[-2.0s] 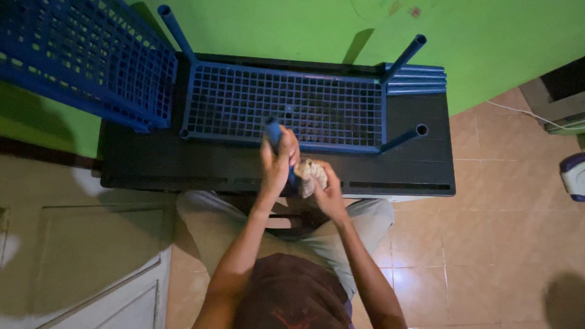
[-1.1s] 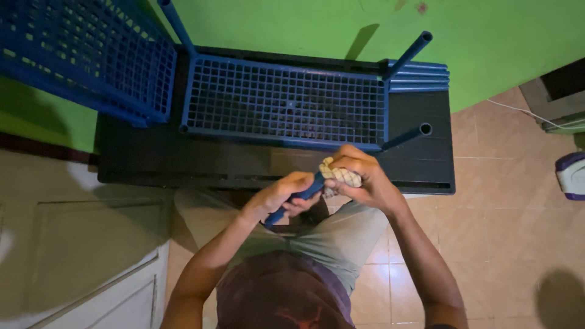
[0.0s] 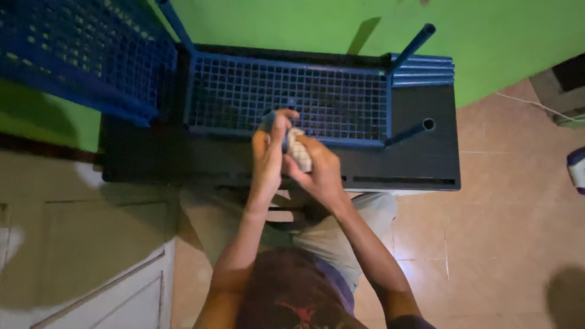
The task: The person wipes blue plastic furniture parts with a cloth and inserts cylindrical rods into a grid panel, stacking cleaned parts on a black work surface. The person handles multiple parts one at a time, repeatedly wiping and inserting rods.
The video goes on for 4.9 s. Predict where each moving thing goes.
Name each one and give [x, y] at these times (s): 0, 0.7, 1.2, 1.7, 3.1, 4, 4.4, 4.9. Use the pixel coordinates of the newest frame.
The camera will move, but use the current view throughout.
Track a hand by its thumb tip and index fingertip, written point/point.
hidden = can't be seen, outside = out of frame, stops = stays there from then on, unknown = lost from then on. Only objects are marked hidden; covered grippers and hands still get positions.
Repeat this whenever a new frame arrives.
checkered beige cloth: [299, 151] [297, 180] [301, 158] [282, 156] [292, 157] stops
blue plastic rod: [277, 131] [261, 139] [234, 126] [321, 167] [433, 54] hidden hidden hidden
left hand: [281, 121]/[295, 123] [216, 120]/[242, 118] [185, 127]/[201, 111] [318, 165]/[322, 155] [302, 164]/[301, 156] [387, 148]/[390, 124] [380, 150]/[387, 126] [380, 146]/[388, 124]
right hand: [291, 162]/[299, 142] [299, 167]/[297, 158] [283, 170]/[288, 148] [331, 187]/[336, 164] [438, 61]/[438, 45] [398, 119]/[394, 129] [408, 118]/[398, 130] [407, 117]/[398, 127]

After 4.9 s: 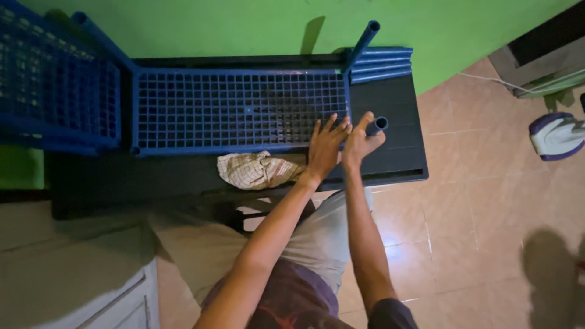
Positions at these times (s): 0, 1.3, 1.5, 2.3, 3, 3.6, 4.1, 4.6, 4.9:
checkered beige cloth: [258, 171] [263, 172] [273, 152] [273, 156] [267, 180] [275, 201] [274, 198] [279, 181] [304, 155]
blue plastic rod: [368, 132] [204, 149] [210, 150] [238, 171] [212, 161] [221, 175] [213, 163] [207, 165] [233, 176]
left hand: [346, 147]/[350, 124] [205, 139]/[202, 126] [223, 154]/[220, 137] [222, 149]/[244, 141] [169, 135]/[198, 138] [178, 137]/[199, 154] [185, 143]/[209, 130] [207, 162]/[219, 140] [237, 173]/[244, 160]
right hand: [367, 115]/[360, 125] [255, 184]/[257, 167] [282, 159]/[286, 147] [263, 164]/[271, 146] [251, 196]/[254, 170] [263, 189]/[262, 174] [269, 181]/[268, 172] [273, 189]/[274, 170] [290, 167]/[292, 145]

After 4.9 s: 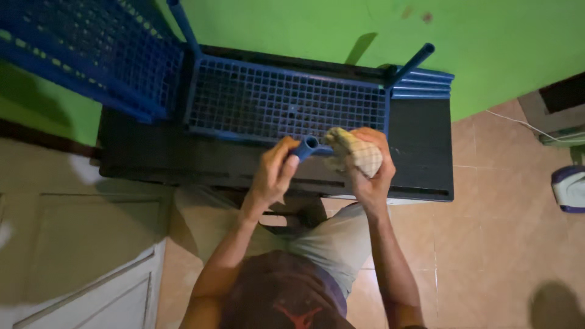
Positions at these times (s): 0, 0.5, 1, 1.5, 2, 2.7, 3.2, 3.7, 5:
checkered beige cloth: [354, 154] [343, 171] [304, 177] [312, 173] [306, 161] [300, 165] [298, 166] [299, 166] [290, 162]
blue plastic rod: [296, 157] [311, 188] [277, 141] [281, 147] [259, 139] [424, 126] [430, 78] hidden hidden
left hand: [296, 156]/[302, 147] [319, 177]/[319, 184] [255, 127]/[280, 130] [257, 128]/[280, 120] [231, 130]/[229, 112] [317, 173]/[318, 161] [309, 173]/[310, 159] [310, 173]/[311, 163] [394, 115]/[384, 81]
right hand: [345, 160]/[352, 140] [334, 173]/[336, 163] [293, 179]/[297, 165] [305, 178]/[309, 162] [290, 173]/[295, 146] [433, 137]/[434, 124] [435, 83]/[428, 71] [427, 98]/[433, 86] [405, 52]/[410, 64]

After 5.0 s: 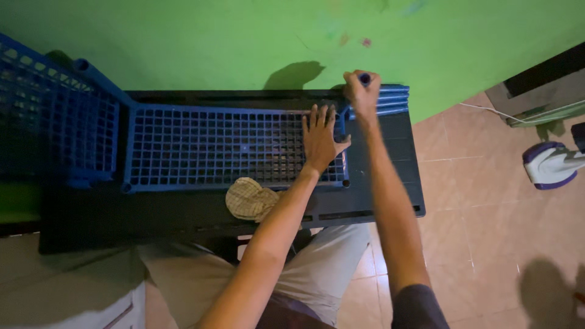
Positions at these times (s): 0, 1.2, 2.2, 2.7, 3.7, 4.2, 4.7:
checkered beige cloth: [251, 199] [256, 196] [282, 185] [277, 203] [273, 206] [274, 217] [281, 218]
blue plastic rod: [357, 91] [222, 199] [264, 203] [268, 233] [256, 206] [238, 202] [217, 203]
left hand: [349, 136]/[332, 105] [213, 195]/[230, 185] [260, 207]/[264, 191] [252, 206]/[256, 191] [252, 193]/[242, 190] [211, 187]/[220, 182] [171, 200]/[200, 187]
right hand: [346, 75]/[353, 86] [261, 207]/[260, 192] [274, 191]/[272, 181] [264, 208]/[258, 194] [253, 221]/[260, 198] [252, 233]/[264, 211] [269, 218]/[269, 208]

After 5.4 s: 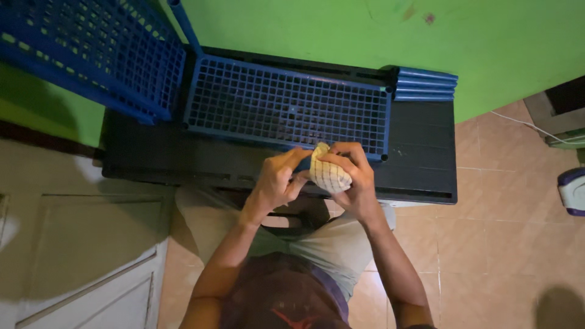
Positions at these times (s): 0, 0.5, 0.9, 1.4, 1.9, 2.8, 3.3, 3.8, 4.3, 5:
checkered beige cloth: [329, 173] [341, 186] [334, 170] [329, 179] [334, 166] [285, 158] [296, 160] [296, 160] [280, 157] [271, 160]
blue plastic rod: [303, 165] [310, 195] [301, 147] [282, 142] [280, 147] [237, 140] [301, 144] [396, 120] [432, 74] hidden
left hand: [314, 171]/[310, 152] [320, 182]/[324, 199] [288, 135]/[304, 129] [254, 126]/[263, 113] [261, 147]/[259, 136] [203, 150]/[207, 125] [275, 147]/[275, 134] [324, 165]/[319, 152] [302, 168]/[304, 161] [294, 166]/[294, 159]
right hand: [323, 180]/[324, 155] [331, 193]/[332, 178] [323, 173]/[323, 155] [334, 164]/[327, 154] [327, 155]/[329, 147] [266, 167]/[274, 142] [327, 161]/[366, 131] [412, 140]/[407, 116] [440, 92]/[434, 81] [400, 126]/[405, 116]

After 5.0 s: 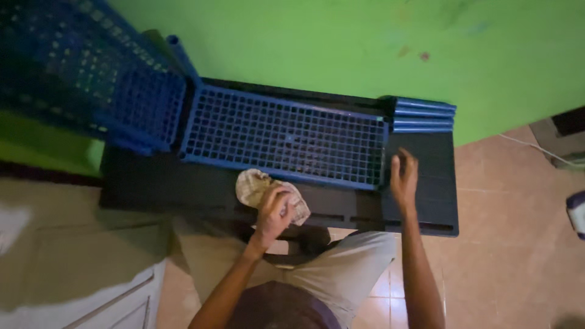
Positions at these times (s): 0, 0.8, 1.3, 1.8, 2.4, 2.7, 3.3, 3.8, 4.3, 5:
checkered beige cloth: [268, 195] [262, 196] [262, 196] [262, 196] [262, 196] [262, 196] [321, 171] [321, 192] [330, 201] [334, 212]
blue plastic rod: [186, 61] [186, 61] [186, 61] [192, 66] [268, 141] [247, 168] [268, 190] [285, 203] [299, 214] [290, 237]
left hand: [290, 199]/[290, 193] [225, 157]/[217, 146] [226, 111]/[197, 96] [231, 118]/[211, 97] [244, 133]/[250, 124] [252, 174]/[253, 163] [265, 195]/[268, 183] [287, 201]/[287, 188] [294, 212]/[296, 224] [302, 214]/[313, 228]
right hand: [397, 159]/[402, 149] [385, 161]/[392, 152] [250, 118]/[255, 105] [176, 60]/[183, 66] [275, 104]/[268, 111] [275, 167]/[271, 151] [320, 172]/[324, 166] [321, 203]/[317, 180] [321, 202]/[322, 193] [326, 212]/[322, 201]

